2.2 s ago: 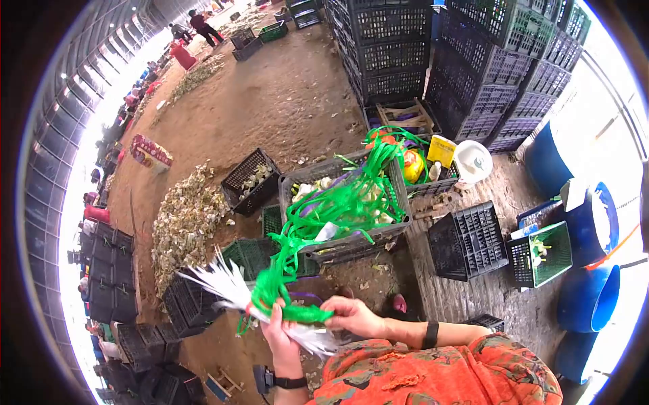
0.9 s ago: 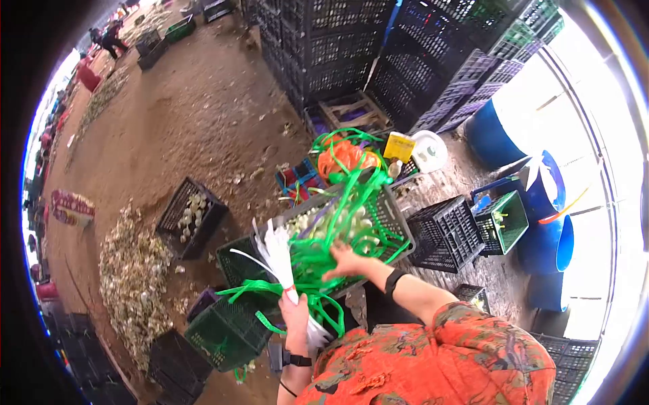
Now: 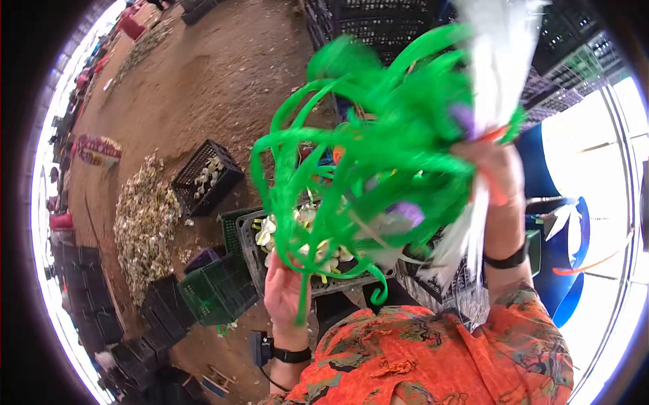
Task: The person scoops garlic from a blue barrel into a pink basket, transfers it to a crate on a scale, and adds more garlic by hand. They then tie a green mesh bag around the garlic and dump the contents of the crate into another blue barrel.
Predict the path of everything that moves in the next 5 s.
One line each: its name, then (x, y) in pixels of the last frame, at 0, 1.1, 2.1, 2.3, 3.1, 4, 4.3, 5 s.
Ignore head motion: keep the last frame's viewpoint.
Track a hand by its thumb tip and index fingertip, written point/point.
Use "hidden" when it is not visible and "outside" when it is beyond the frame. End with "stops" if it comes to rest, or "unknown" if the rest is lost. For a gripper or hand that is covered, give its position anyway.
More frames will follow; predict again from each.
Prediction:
tangle of green mesh strips: (385, 152) (399, 142) stops
bundle of white ties: (489, 137) (389, 171) stops
dark plastic garlic crate: (314, 248) (315, 240) (315, 241) (318, 241) hidden (558, 360) (569, 351) (567, 356)
left hand: (273, 269)/(277, 238) (277, 268)/(245, 268) (261, 267)/(252, 265) (259, 262)/(257, 257) unknown
right hand: (461, 147)/(452, 144) (381, 212)/(374, 174) (382, 176)/(396, 167) (376, 229)/(383, 224) unknown

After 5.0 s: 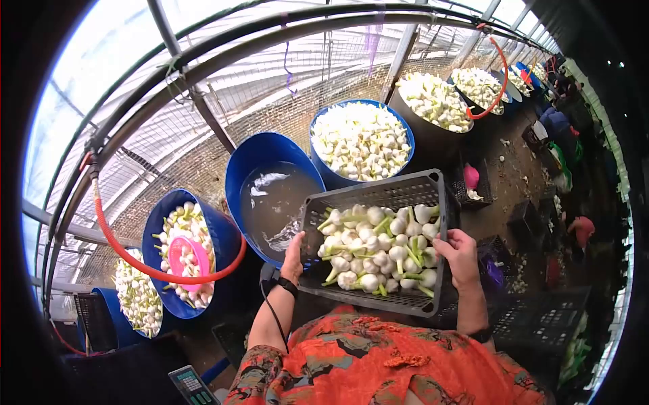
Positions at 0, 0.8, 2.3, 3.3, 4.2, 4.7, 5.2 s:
dark plastic garlic crate: (373, 243) (320, 200) (329, 175) outside outside outside hidden
left hand: (301, 233)/(308, 233) (288, 247)/(291, 240) (350, 240)/(354, 231) outside outside outside outside
right hand: (435, 242)/(437, 236) (279, 174)/(283, 180) (257, 186)/(264, 184) outside unknown

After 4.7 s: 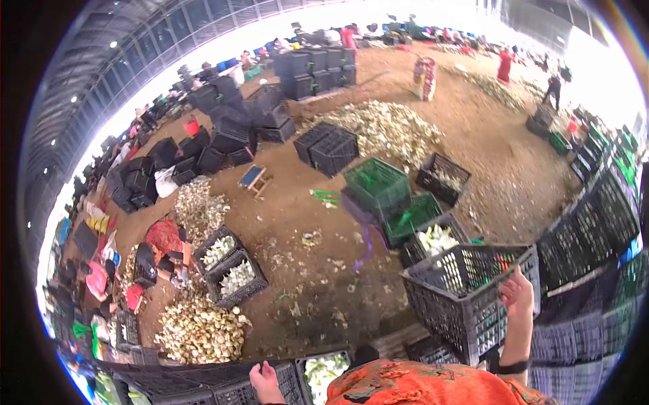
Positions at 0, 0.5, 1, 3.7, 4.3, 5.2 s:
dark plastic garlic crate: (472, 296) (399, 221) (302, 133) hidden hidden hidden
left hand: (257, 366)/(257, 366) (265, 272)/(275, 272) (279, 175)/(294, 186) (302, 114)/(302, 116) (343, 136)/(349, 139) (426, 200)/(420, 205)
right hand: (518, 267)/(512, 274) (429, 178)/(424, 188) (304, 125)/(303, 133) (255, 170)/(253, 174) (266, 196)/(269, 208) (402, 290)/(401, 294)

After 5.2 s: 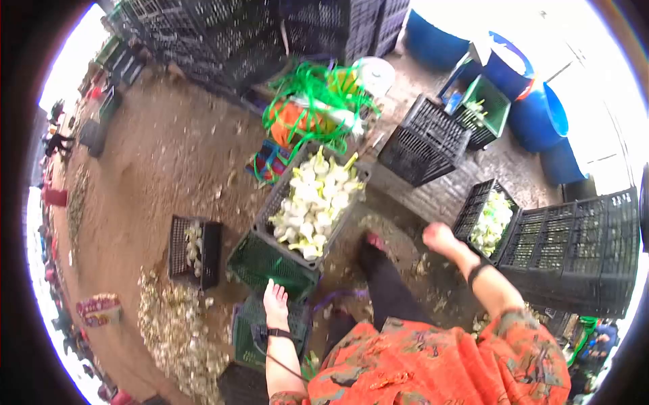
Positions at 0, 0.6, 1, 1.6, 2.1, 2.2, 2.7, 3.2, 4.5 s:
dark plastic garlic crate: (313, 202) (313, 202) (313, 202) (313, 202) (312, 204) (311, 205) (368, 236) (402, 246) (442, 222)
left hand: (270, 280)/(275, 282) (299, 235)/(294, 231) (293, 230)/(292, 228) (332, 331)/(325, 328) (284, 245)/(284, 246) (284, 246)/(284, 246) (301, 245)/(298, 244) (336, 250)/(330, 248) (385, 183)/(386, 168)
right hand: (424, 240)/(426, 237) (398, 235)/(397, 235) (382, 213)/(382, 207) (400, 224)/(398, 212) (326, 156)/(332, 151) (329, 156)/(334, 154) (433, 212)/(431, 210) (466, 237)/(465, 239) (509, 263)/(511, 266)

